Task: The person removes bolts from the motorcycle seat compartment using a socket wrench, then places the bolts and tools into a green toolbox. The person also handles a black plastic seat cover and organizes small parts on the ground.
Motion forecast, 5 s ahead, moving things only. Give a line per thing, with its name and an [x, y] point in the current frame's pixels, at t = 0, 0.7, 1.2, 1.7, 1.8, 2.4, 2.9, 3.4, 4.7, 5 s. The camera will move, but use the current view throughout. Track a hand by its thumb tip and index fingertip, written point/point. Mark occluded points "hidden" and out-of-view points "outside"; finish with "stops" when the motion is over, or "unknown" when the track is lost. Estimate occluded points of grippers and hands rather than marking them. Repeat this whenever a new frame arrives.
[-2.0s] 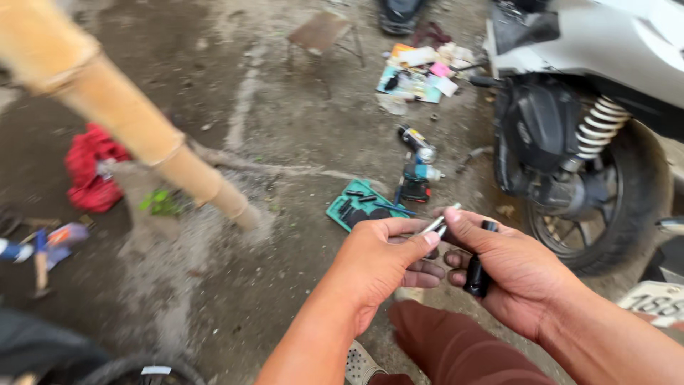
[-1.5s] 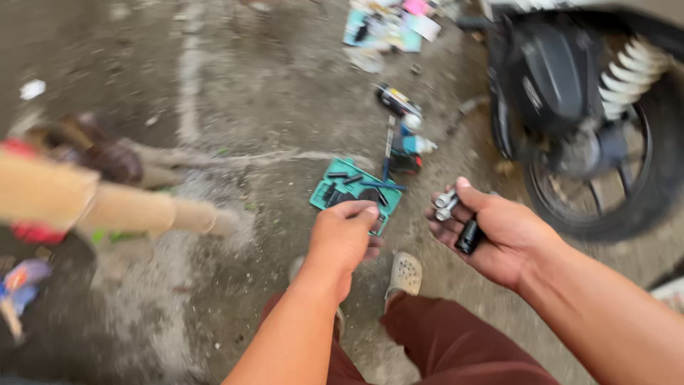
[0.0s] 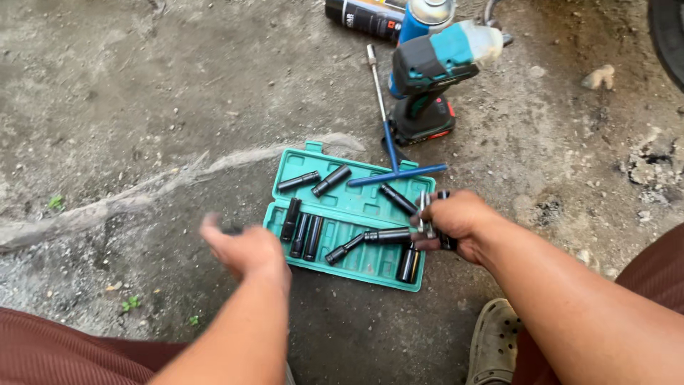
black deep socket: [445, 219] [415, 255] [408, 231] [412, 252] [414, 251] [422, 216] [401, 218] [389, 221] [390, 236] hidden
long silver bolt: [422, 211] [386, 253] [347, 202] [347, 202] [347, 202] [347, 202] [347, 202] [347, 202] [347, 202] hidden
long silver bolt: [430, 219] [400, 258] [330, 224] [330, 224] hidden hidden hidden hidden hidden hidden
black cloth: [232, 230] hidden hidden [311, 226] [344, 227] [375, 279] stops
left hand: [247, 226]/[235, 215] [337, 257]/[327, 253] [295, 239]/[278, 230] [324, 229]/[311, 222] [358, 234]/[345, 220] [380, 177]/[369, 163] [380, 215]/[371, 218] [352, 249]/[356, 231] [362, 220]/[354, 213] [440, 153]/[428, 150]
right hand: [420, 212]/[419, 207] [391, 252]/[389, 251] [401, 242]/[391, 220] [396, 253]/[389, 243] [395, 249]/[388, 237] [411, 213]/[412, 206] [400, 221]/[400, 216] [390, 245]/[389, 222] [389, 217]/[391, 208] [455, 130]/[431, 130]

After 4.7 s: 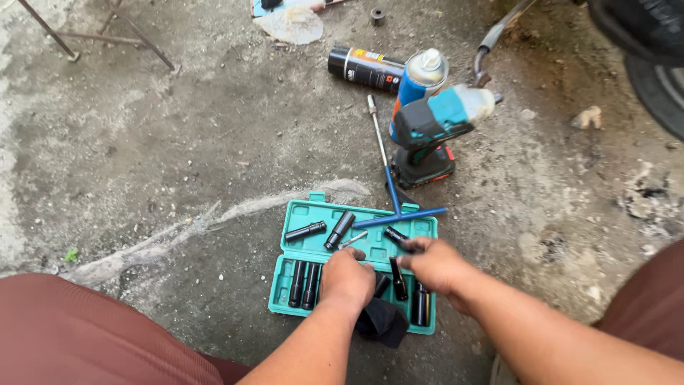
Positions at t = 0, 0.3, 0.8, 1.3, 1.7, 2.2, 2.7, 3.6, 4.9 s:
left hand: [370, 264]/[361, 256] [445, 212]/[432, 207] unknown
right hand: [396, 260]/[398, 250] [458, 197]/[435, 192] unknown

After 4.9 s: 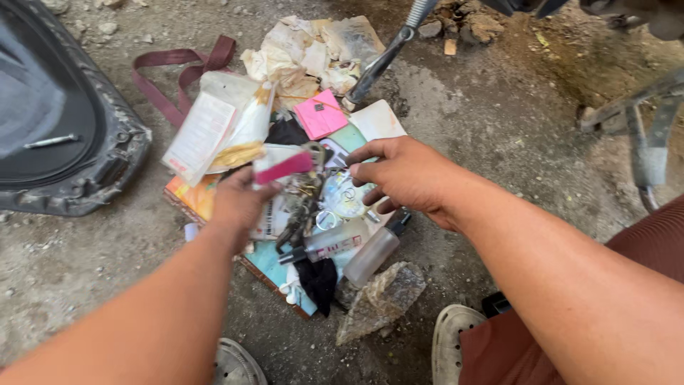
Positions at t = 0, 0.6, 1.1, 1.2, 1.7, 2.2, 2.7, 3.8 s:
black flat pouch: [286, 133] [286, 133] [289, 145] [265, 171] [213, 171] [343, 138] [358, 138] [279, 72]
small booklet with motorcycle picture: [277, 201] [291, 197] stops
key bunch with pink strap: [294, 180] [327, 207] stops
left hand: [279, 188]/[275, 174] [265, 178]/[270, 194] [255, 152]/[262, 156] [245, 150]/[251, 154] [191, 154]/[203, 151] [285, 113]/[314, 116] [298, 107]/[347, 117] [268, 40]/[274, 62]
right hand: [350, 172]/[347, 169] [355, 180]/[350, 177] [362, 183]/[360, 177] [361, 178]/[360, 173] [330, 140]/[324, 151] [390, 112]/[382, 132] [427, 99]/[396, 117] [422, 119]/[401, 132]

